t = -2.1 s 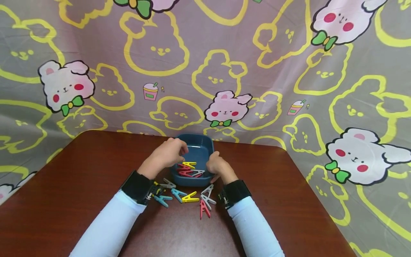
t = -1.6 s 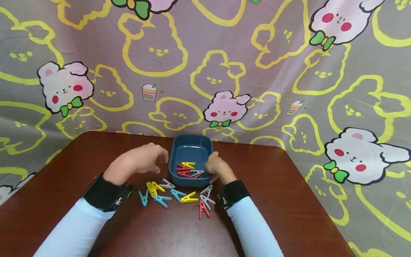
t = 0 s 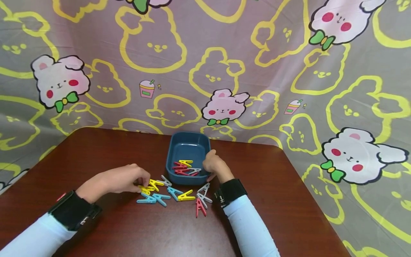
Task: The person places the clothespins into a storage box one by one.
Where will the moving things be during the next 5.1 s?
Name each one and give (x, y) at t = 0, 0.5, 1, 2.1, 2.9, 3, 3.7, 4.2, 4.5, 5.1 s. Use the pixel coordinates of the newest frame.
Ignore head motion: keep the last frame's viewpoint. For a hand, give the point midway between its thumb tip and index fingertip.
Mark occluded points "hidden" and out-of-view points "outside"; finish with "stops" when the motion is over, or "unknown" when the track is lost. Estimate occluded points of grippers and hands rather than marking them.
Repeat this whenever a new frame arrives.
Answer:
yellow clothespin: (146, 190) (145, 188) (145, 180) (186, 154) (184, 158) stops
left hand: (144, 194) (145, 193) (146, 182) (186, 156) (183, 159) (183, 159) (183, 152) (166, 157) (154, 172) (150, 186)

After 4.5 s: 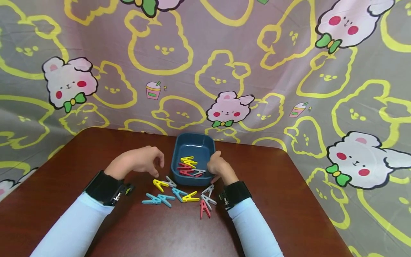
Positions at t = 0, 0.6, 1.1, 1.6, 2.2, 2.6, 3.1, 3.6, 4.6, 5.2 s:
yellow clothespin: (159, 184) (159, 187) (158, 186) (157, 186) (156, 185) (154, 181) (155, 172) (171, 156) (201, 161) (199, 165)
left hand: (160, 173) (155, 187) (156, 189) (159, 189) (158, 187) (156, 183) (157, 174) (173, 159) (200, 164) (199, 164)

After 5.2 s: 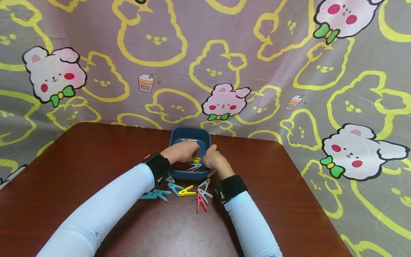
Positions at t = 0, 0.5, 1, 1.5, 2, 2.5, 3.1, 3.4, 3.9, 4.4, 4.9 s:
blue clothespin: (148, 196) (148, 196) (148, 196) (148, 196) (148, 196) (148, 196) (151, 196) (151, 197) (150, 196) (150, 192) (152, 180)
left hand: (195, 159) (195, 160) (191, 153) (170, 157) (163, 178) (152, 189) (147, 202) (146, 202) (145, 200) (145, 196) (149, 185)

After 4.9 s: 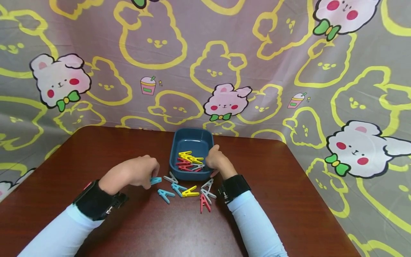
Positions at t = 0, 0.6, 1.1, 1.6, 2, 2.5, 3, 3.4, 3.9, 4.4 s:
blue clothespin: (155, 181) (180, 147) (196, 144) (203, 151) (202, 155) stops
left hand: (152, 186) (177, 151) (193, 147) (200, 153) (201, 154) (199, 152) (194, 147) (182, 147) (171, 154) (167, 174)

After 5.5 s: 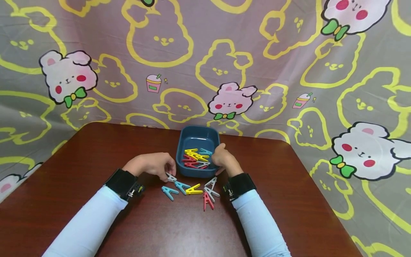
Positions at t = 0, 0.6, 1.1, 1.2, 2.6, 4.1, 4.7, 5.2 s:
gray clothespin: (171, 177) (166, 171) (165, 150) (167, 146) (196, 144) (191, 147) stops
left hand: (169, 180) (163, 172) (165, 152) (166, 149) (195, 145) (184, 147) (167, 169) (167, 195)

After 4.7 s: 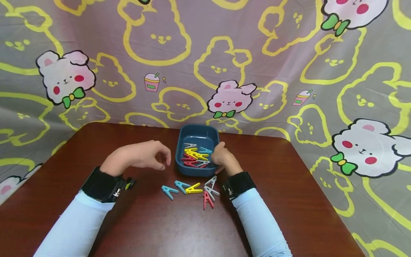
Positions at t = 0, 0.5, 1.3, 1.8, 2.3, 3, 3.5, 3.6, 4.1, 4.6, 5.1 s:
blue clothespin: (169, 191) (169, 191) (174, 199) (177, 194) (185, 191) (190, 164) (192, 131) (193, 133) (193, 139) stops
left hand: (166, 168) (167, 195) (169, 202) (175, 200) (184, 195) (190, 165) (190, 131) (191, 132) (191, 138) (180, 136) (180, 147)

